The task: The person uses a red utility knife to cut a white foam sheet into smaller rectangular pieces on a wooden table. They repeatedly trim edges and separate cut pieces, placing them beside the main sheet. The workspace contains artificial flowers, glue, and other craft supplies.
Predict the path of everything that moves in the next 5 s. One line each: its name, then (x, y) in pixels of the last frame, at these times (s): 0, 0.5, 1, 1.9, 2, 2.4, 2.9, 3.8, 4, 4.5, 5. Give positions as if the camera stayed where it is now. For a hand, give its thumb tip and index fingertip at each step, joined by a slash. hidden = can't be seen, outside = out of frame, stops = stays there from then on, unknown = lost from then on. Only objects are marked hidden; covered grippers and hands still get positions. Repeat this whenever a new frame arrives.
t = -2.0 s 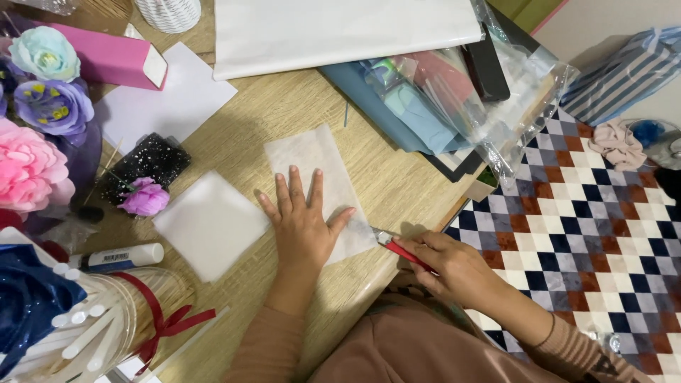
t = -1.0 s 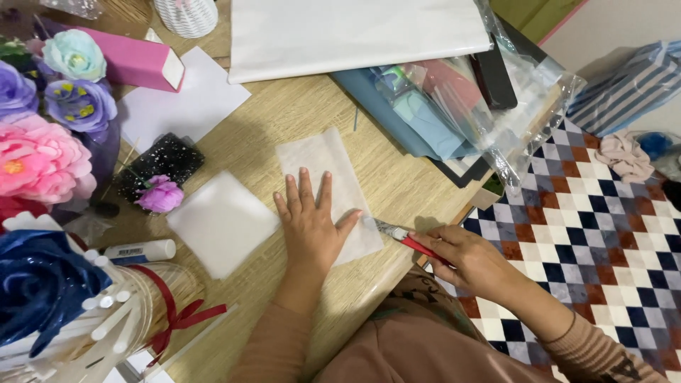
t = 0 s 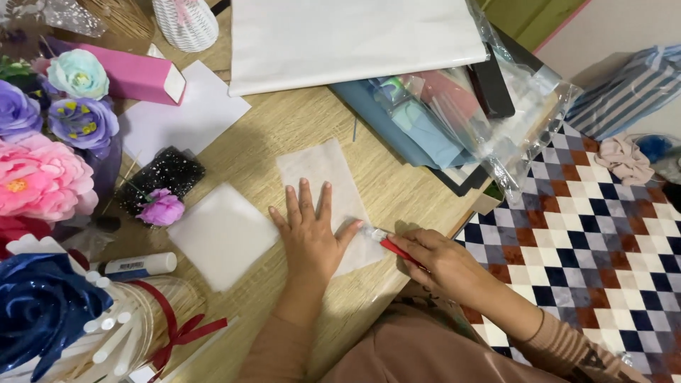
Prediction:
red utility knife: (393, 247) (408, 241) (392, 232) (393, 226) (388, 224) (396, 216) (385, 213) (392, 206) (379, 201) (391, 189) (378, 188)
right hand: (403, 261)/(390, 239) (421, 255)/(409, 232) (404, 242)/(388, 221) (406, 239)/(391, 219) (398, 234)/(382, 214) (405, 227)/(392, 206) (397, 222)/(382, 204) (407, 221)/(391, 198) (391, 214)/(376, 190) (404, 203)/(390, 180) (386, 202)/(375, 177)

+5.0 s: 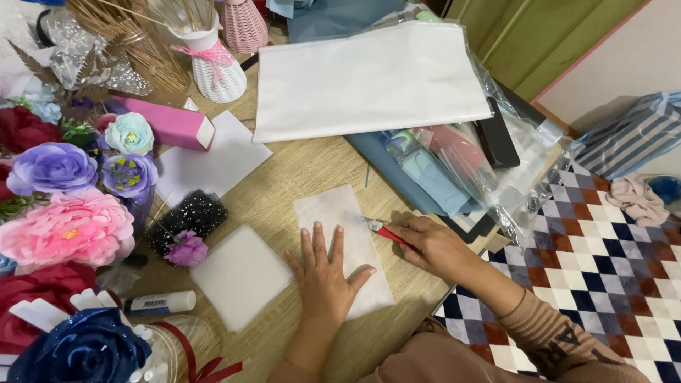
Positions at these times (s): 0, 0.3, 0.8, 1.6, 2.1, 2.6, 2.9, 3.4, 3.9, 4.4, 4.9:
red utility knife: (389, 235) (389, 234) (389, 235) (391, 234) (391, 234) (382, 233) (392, 233) (389, 232) (388, 221) (398, 222) (378, 223)
left hand: (374, 268)/(339, 227) (373, 268)/(339, 228) (372, 250)/(334, 220) (352, 230)/(327, 218) (354, 232)/(328, 215) (361, 235)/(327, 209) (365, 238)/(326, 209) stops
right hand: (397, 249)/(386, 224) (399, 249)/(385, 226) (400, 245)/(386, 228) (401, 244)/(386, 229) (400, 244)/(384, 225) (390, 243)/(375, 223) (400, 242)/(388, 223) (396, 242)/(385, 222) (397, 230)/(387, 213) (409, 231)/(395, 214) (392, 235)/(382, 218)

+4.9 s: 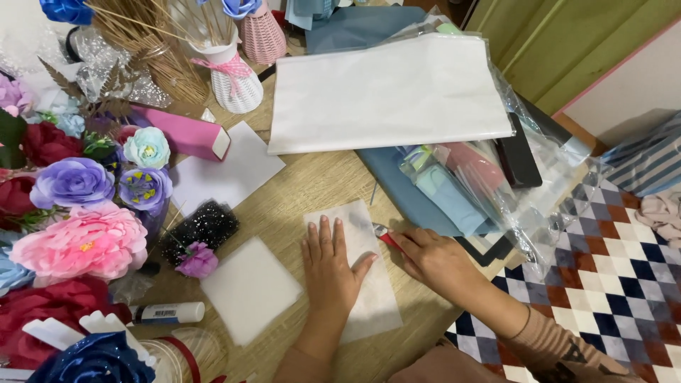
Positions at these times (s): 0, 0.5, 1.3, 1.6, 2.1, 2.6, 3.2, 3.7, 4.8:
red utility knife: (389, 242) (385, 230) (402, 223) (404, 226) (405, 232) (405, 219) (422, 238) stops
folded translucent white sheet: (352, 270) (353, 270) (352, 271) (353, 271) (353, 273) (353, 271) (354, 273) (357, 289) (361, 291)
left hand: (377, 256)/(337, 222) (377, 257)/(337, 222) (377, 257)/(336, 223) (378, 256)/(337, 223) (376, 258)/(337, 224) (377, 258)/(338, 224) (371, 254)/(340, 223) (349, 262)/(342, 241) (382, 342)/(372, 308)
right hand: (403, 255)/(394, 237) (395, 239)/(385, 221) (410, 235)/(403, 217) (411, 237)/(403, 219) (413, 244)/(405, 223) (412, 233)/(408, 211) (381, 314)/(370, 281) (390, 352)/(378, 328) (419, 302)/(405, 284)

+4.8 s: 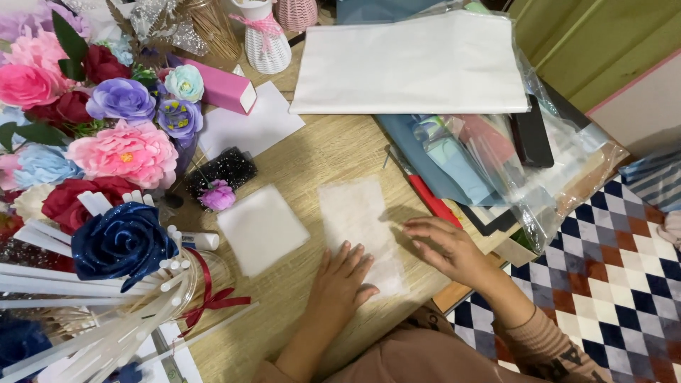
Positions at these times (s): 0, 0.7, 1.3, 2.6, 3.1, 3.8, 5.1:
folded translucent white sheet: (362, 243) (363, 263) (362, 262) (366, 229) (377, 222) (357, 233) (355, 238)
thin translucent white sheet piece: (359, 229) (358, 225) (341, 187) (338, 147) stops
left hand: (376, 291)/(371, 259) (366, 284)/(356, 261) (363, 287)/(347, 254) (355, 229)/(361, 225) (363, 238)/(343, 206) (345, 279)/(334, 252) (341, 264)/(325, 243)
right hand: (414, 249)/(403, 231) (364, 192)/(357, 169) (354, 152)/(339, 133) (414, 232)/(409, 212) (363, 265)/(358, 228) (363, 260)/(351, 235) (354, 268)/(347, 240)

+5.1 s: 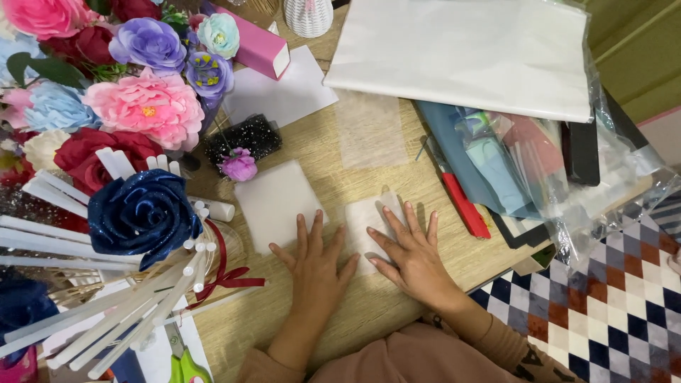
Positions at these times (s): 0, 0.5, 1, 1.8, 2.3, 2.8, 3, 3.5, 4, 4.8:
left hand: (358, 255)/(344, 230) (360, 255)/(341, 226) (357, 253)/(342, 225) (356, 254)/(342, 228) (353, 256)/(341, 229) (350, 252)/(341, 229) (349, 252)/(341, 228) (350, 251)/(341, 228) (350, 253)/(341, 228) (387, 240)/(377, 206)

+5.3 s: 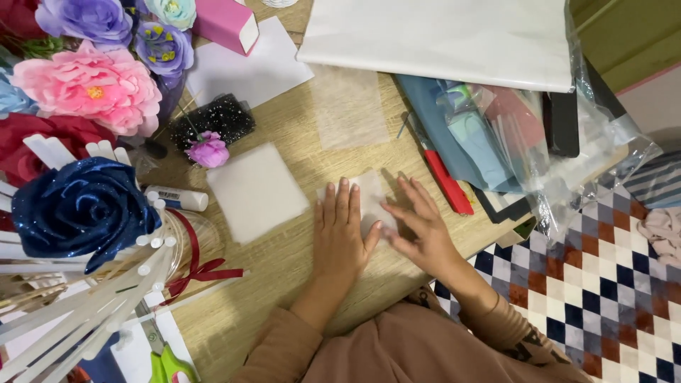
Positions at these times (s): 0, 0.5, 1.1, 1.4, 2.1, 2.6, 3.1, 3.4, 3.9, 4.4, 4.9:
red utility knife: (439, 169) (439, 182) (452, 283) (438, 277) (424, 278) (425, 273) (422, 268) (424, 266) (437, 269) (421, 251) (439, 253)
left hand: (381, 224)/(356, 188) (369, 218)/(357, 188) (367, 219)/(357, 187) (369, 220)/(357, 186) (369, 219)/(356, 186) (375, 220)/(357, 187) (387, 226)/(369, 189) stops
right hand: (380, 230)/(378, 204) (439, 201)/(441, 170) (465, 307)/(450, 274) (444, 299)/(436, 261) (426, 303)/(425, 259) (424, 295)/(427, 253) (421, 291)/(425, 249) (423, 288)/(425, 246) (440, 290)/(437, 252) (423, 268)/(417, 237) (441, 271)/(435, 242)

